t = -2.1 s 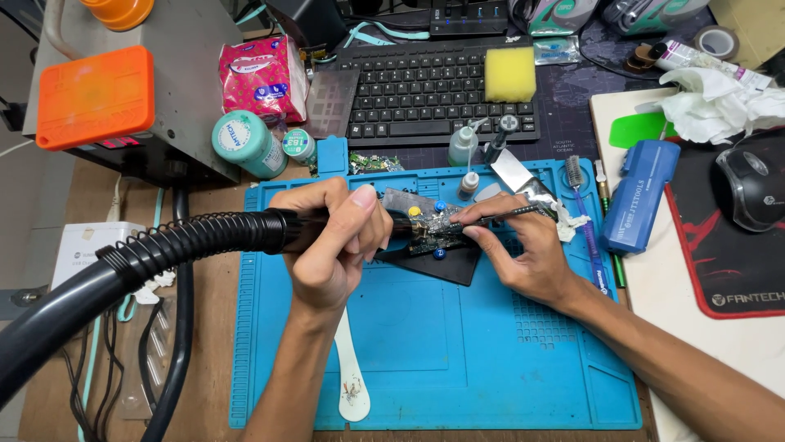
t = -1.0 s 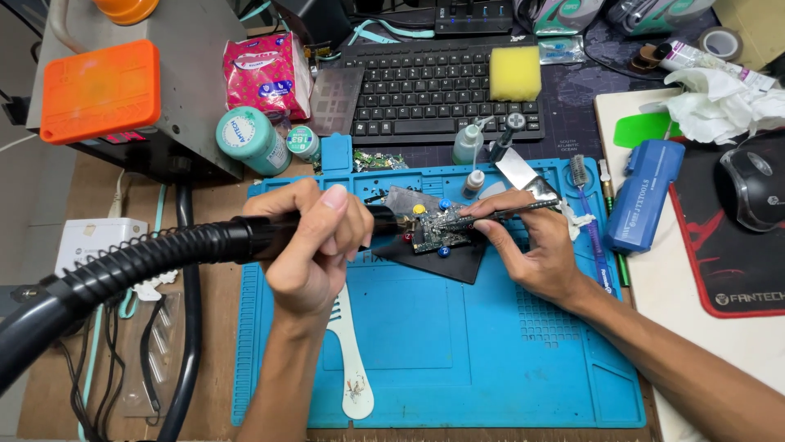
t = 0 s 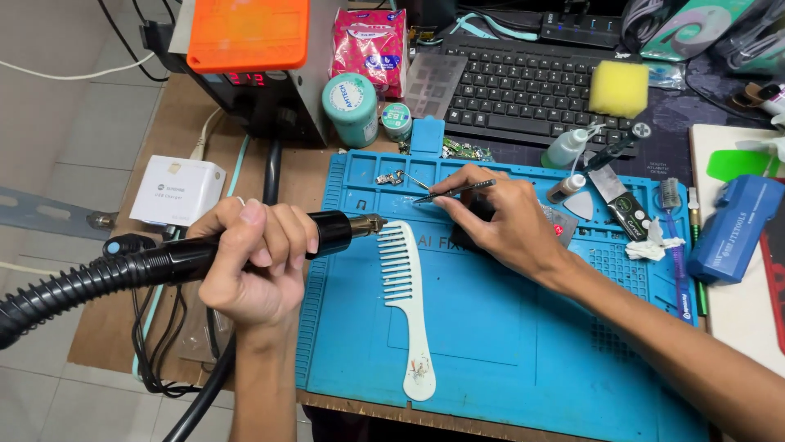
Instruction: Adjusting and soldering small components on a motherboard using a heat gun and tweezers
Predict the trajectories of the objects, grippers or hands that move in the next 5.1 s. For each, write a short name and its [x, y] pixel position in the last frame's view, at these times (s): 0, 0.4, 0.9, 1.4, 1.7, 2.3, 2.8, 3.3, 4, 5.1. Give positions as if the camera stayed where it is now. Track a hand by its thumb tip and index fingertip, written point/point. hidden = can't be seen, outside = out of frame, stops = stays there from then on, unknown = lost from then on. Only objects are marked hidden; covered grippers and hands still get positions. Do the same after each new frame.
black hot air gun with hose: [227, 252] [226, 253] [219, 256] [222, 255] [227, 254] [367, 222] [489, 205] [485, 210] [491, 219] [484, 213]
thin black tweezers: [455, 190] [450, 190] [439, 185] [449, 181] [524, 185] [622, 221] [617, 223] [609, 223] stops
left hand: [258, 209]/[255, 266] [262, 214]/[256, 269] [251, 219]/[248, 274] [254, 218]/[250, 273] [259, 216]/[255, 273] [420, 189]/[395, 242] [565, 180]/[518, 239] [561, 182]/[515, 241] [567, 192]/[518, 251] [558, 188]/[509, 246]
right hand: [444, 199]/[434, 189] [434, 195]/[428, 187] [426, 192]/[417, 183] [432, 192]/[423, 183] [499, 191]/[492, 178] [606, 227]/[602, 218] [591, 229]/[586, 217] [584, 227]/[578, 216] stops

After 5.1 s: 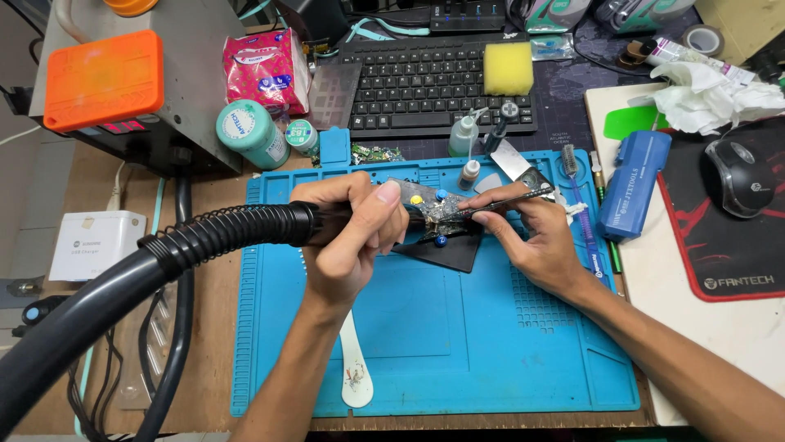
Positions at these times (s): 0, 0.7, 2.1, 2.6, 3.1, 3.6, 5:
black hot air gun with hose: [332, 222] [331, 223] [328, 226] [326, 225] [328, 226] [317, 229] [104, 307]
thin black tweezers: [498, 204] [498, 205] [498, 206] [498, 206] [498, 206] [498, 207] [368, 206]
left hand: [397, 185]/[368, 248] [393, 182]/[367, 245] [392, 185]/[366, 251] [391, 186]/[365, 250] [394, 187]/[368, 250] [386, 188]/[357, 252] [145, 260]/[146, 319]
right hand: [478, 211]/[468, 203] [476, 212]/[469, 202] [477, 214]/[469, 203] [476, 213]/[469, 203] [476, 214]/[469, 206] [476, 213]/[469, 205] [355, 215]/[346, 206]

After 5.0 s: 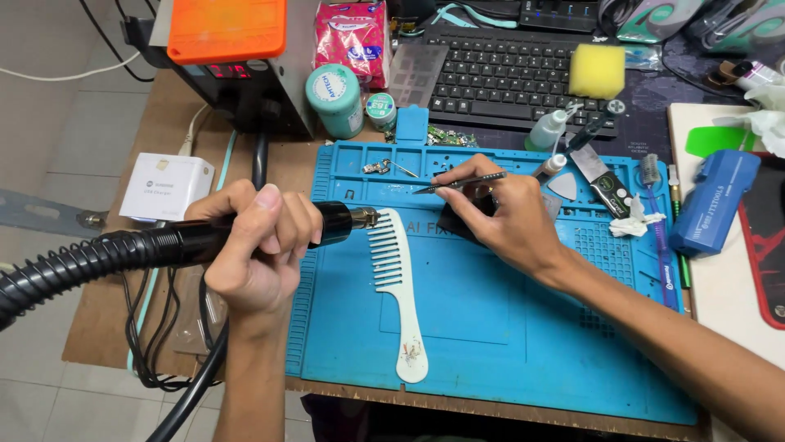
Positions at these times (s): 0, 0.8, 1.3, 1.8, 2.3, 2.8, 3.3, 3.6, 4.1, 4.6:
black hot air gun with hose: [233, 235] [212, 233] [276, 221] [384, 195] [459, 179] [462, 188] [456, 187] [461, 186] [456, 188] [452, 188]
thin black tweezers: [460, 183] [435, 181] [568, 169] [591, 195] [591, 199] stops
left hand: [276, 195]/[265, 254] [269, 193]/[257, 253] [332, 184]/[313, 238] [447, 164]/[415, 220] [532, 149]/[495, 210] [534, 160]/[492, 221] [528, 155]/[489, 216] [532, 158]/[491, 216] [526, 157]/[488, 217] [522, 159]/[485, 218]
right hand: [444, 191]/[438, 180] [425, 186]/[417, 176] [557, 176]/[549, 170] [573, 201]/[568, 197] [569, 203]/[566, 193] [566, 206]/[561, 195] stops

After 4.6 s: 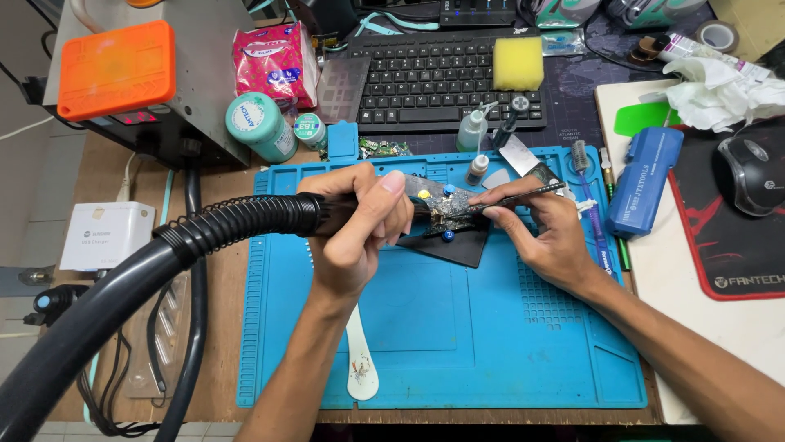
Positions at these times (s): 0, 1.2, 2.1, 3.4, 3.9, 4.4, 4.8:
black hot air gun with hose: [336, 214] [337, 217] [132, 261] [155, 261] [233, 240] [334, 213] [345, 213]
thin black tweezers: [509, 200] [509, 201] [426, 189] [410, 187] [519, 195] [514, 202] [508, 206]
left hand: [401, 176]/[377, 238] [402, 179]/[378, 239] [186, 205]/[188, 271] [204, 213]/[204, 272] [289, 197]/[274, 256] [401, 174]/[377, 236] [411, 173]/[386, 237]
right hand: [489, 207]/[482, 199] [489, 208]/[482, 200] [408, 200]/[402, 190] [392, 197]/[378, 190] [507, 200]/[506, 195] [490, 210]/[487, 204] [487, 214]/[479, 207]

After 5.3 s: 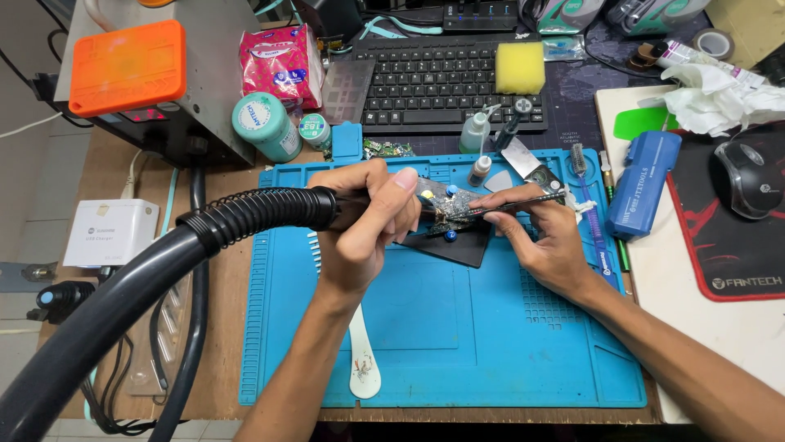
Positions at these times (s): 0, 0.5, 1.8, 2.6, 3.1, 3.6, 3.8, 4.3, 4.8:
black hot air gun with hose: [351, 210] [352, 210] [346, 211] [241, 229] [132, 258] [123, 263] [124, 262] [125, 263] [137, 263]
thin black tweezers: [512, 205] [511, 205] [509, 207] [507, 198] [367, 200] [350, 193] [349, 193] [349, 192] [412, 182]
left hand: [415, 172]/[390, 234] [416, 172]/[391, 234] [409, 173]/[385, 235] [301, 182]/[292, 247] [192, 205]/[195, 267] [177, 211]/[181, 270] [178, 212]/[180, 271] [178, 213]/[180, 272] [190, 213]/[191, 272]
right hand: [489, 212]/[484, 204] [488, 213]/[483, 205] [490, 213]/[485, 205] [487, 202]/[486, 196] [358, 211]/[350, 202] [341, 202]/[332, 193] [339, 201]/[331, 192] [341, 202]/[332, 191] [394, 189]/[386, 180]

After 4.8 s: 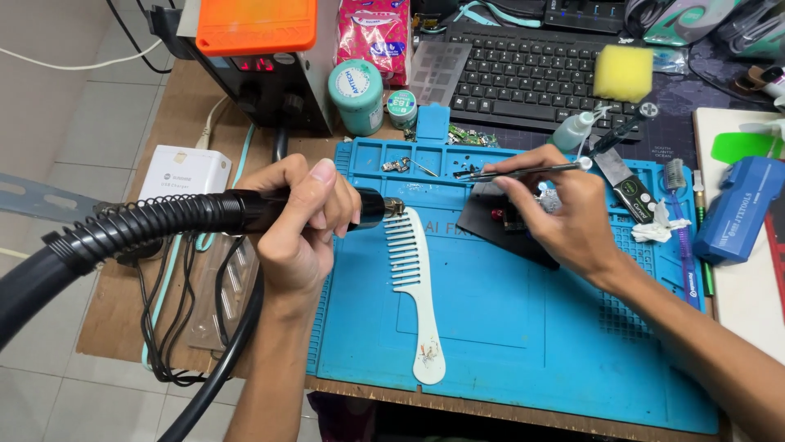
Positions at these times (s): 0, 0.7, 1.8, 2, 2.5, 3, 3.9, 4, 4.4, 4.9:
black hot air gun with hose: [270, 210] [427, 193] [500, 185] [500, 187] [503, 187] [499, 186] [496, 186] [495, 186] [496, 191] [490, 191]
thin black tweezers: [521, 172] [619, 205] stops
left hand: [329, 166]/[315, 229] [495, 159]/[462, 221] [578, 157]/[530, 217] [577, 158]/[529, 218] [582, 157]/[533, 220] [578, 156]/[532, 220] [572, 156]/[531, 217] [572, 156]/[530, 217] [575, 162]/[531, 221] [564, 161]/[523, 221]
right hand: [499, 177]/[493, 167] [601, 209]/[601, 198] [589, 211]/[584, 201] stops

